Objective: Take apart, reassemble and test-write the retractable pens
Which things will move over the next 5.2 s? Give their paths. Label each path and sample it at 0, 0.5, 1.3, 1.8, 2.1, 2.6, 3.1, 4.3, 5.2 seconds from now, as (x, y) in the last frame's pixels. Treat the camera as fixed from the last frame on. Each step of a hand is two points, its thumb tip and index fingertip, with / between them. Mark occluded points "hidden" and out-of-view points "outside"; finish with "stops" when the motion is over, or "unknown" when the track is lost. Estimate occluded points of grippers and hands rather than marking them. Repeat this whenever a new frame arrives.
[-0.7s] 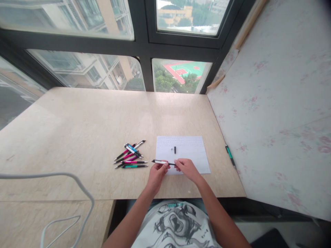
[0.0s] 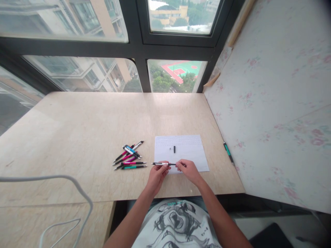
black lower pen tube: (173, 164) (172, 166) (172, 165) (174, 166) (175, 166) (177, 166) (176, 165) (181, 160) (183, 156)
thin ink refill: hidden hidden hidden hidden hidden hidden hidden (175, 161) (182, 174)
right hand: (177, 163)/(176, 169) (175, 164)/(174, 171) (174, 165)/(173, 170) (176, 162)/(176, 172) (177, 165)/(176, 162) (175, 168)/(175, 169) (175, 166)/(173, 166) (184, 160)/(180, 160) (185, 156)/(183, 157)

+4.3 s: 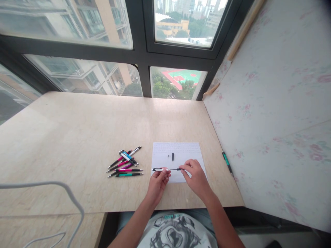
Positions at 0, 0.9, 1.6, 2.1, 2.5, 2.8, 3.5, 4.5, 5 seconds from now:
white pen barrel with black clicker: (161, 169) (160, 169) (161, 170) (163, 170) (166, 173) (157, 170) (163, 167) (170, 172) (161, 170)
black lower pen tube: (180, 169) (182, 164) (177, 158) stops
thin ink refill: (173, 169) (181, 184) (181, 184) (195, 180) (180, 177) (171, 170) (176, 173) (181, 160) (181, 160)
left hand: (166, 170)/(166, 170) (165, 169)/(165, 169) (167, 171)/(167, 170) (168, 171)/(168, 170) (171, 175)/(173, 172) (163, 169)/(163, 167) (169, 169)/(170, 167) (175, 175)/(174, 173) (168, 171)/(167, 170)
right hand: (183, 170)/(179, 169) (184, 165)/(181, 165) (198, 164)/(195, 164) (199, 186)/(198, 188) (185, 180)/(182, 180) (184, 160)/(181, 161) (180, 175)/(178, 176) (174, 172)/(171, 174) (182, 165)/(180, 165)

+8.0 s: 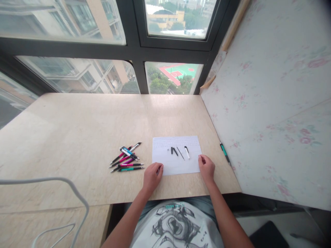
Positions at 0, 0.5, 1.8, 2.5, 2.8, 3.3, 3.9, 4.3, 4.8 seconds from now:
white pen barrel with black clicker: (187, 152) (187, 152) (169, 164) (165, 162) (163, 164) (164, 163) (164, 163) (164, 163) (164, 161)
left hand: (162, 167)/(163, 170) (162, 168)/(163, 170) (172, 167)/(173, 170) (167, 166)/(168, 164) (166, 166)/(167, 165) (166, 166)/(167, 166) (166, 166)/(166, 166) (166, 165)/(166, 165) (167, 162)/(167, 163)
right hand: (200, 157)/(199, 157) (201, 157)/(198, 157) (176, 170)/(174, 169) (185, 154)/(181, 153) (183, 153)/(181, 154) (184, 153)/(181, 154) (183, 153)/(180, 153) (183, 153)/(181, 154) (180, 160)/(177, 160)

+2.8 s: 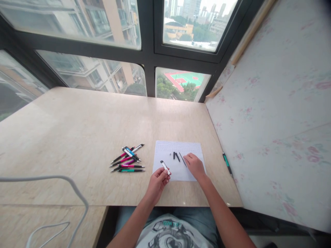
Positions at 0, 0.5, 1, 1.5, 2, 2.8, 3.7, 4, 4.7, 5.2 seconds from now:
left hand: (168, 170)/(169, 169) (169, 169)/(169, 170) (169, 169)/(168, 169) (169, 169)/(169, 169) (170, 166)/(169, 167) (164, 169)/(164, 169) (173, 169)/(173, 170) stops
right hand: (186, 158)/(183, 159) (186, 158)/(183, 159) (186, 159)/(182, 158) (185, 158)/(183, 159) (183, 165)/(179, 165) (181, 177)/(176, 175) (177, 172)/(177, 167) (179, 171)/(179, 166) (181, 169)/(181, 166) (184, 166)/(182, 165)

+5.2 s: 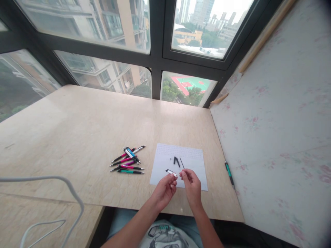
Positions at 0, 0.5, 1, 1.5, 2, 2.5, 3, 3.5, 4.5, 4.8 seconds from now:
white pen barrel with black clicker: (171, 173) (165, 170) (162, 166) (165, 168) (165, 169) (163, 169) (163, 170) (162, 167) (161, 168) (164, 170)
thin ink refill: (183, 164) (183, 164) (182, 171) (177, 176) (176, 177) (172, 175) (173, 175) (174, 172) (173, 171) (175, 173)
left hand: (174, 174)/(175, 175) (168, 172)/(167, 172) (166, 168)/(165, 167) (169, 171)/(169, 172) (170, 173)/(169, 173) (166, 171)/(165, 171) (166, 172)/(165, 172) (166, 170)/(165, 169) (165, 169)/(164, 169) (169, 172)/(167, 172)
right hand: (184, 173)/(182, 172) (187, 170)/(185, 172) (187, 178)/(184, 176) (182, 178)/(178, 178) (180, 177)/(176, 176) (184, 168)/(181, 160) (182, 167)/(180, 164) (182, 176)/(180, 172) (182, 174)/(181, 173) (179, 174)/(177, 174)

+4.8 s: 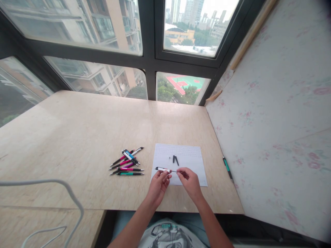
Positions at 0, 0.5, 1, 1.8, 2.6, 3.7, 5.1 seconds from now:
black lower pen tube: (177, 161) (177, 161) (184, 163) (180, 172) (179, 176) (175, 176) (174, 176)
right hand: (178, 172)/(177, 172) (181, 167)/(180, 166) (186, 166)/(185, 167) (184, 172)/(184, 173) (185, 171)/(183, 183) (178, 173)/(177, 187) (174, 179)/(175, 181)

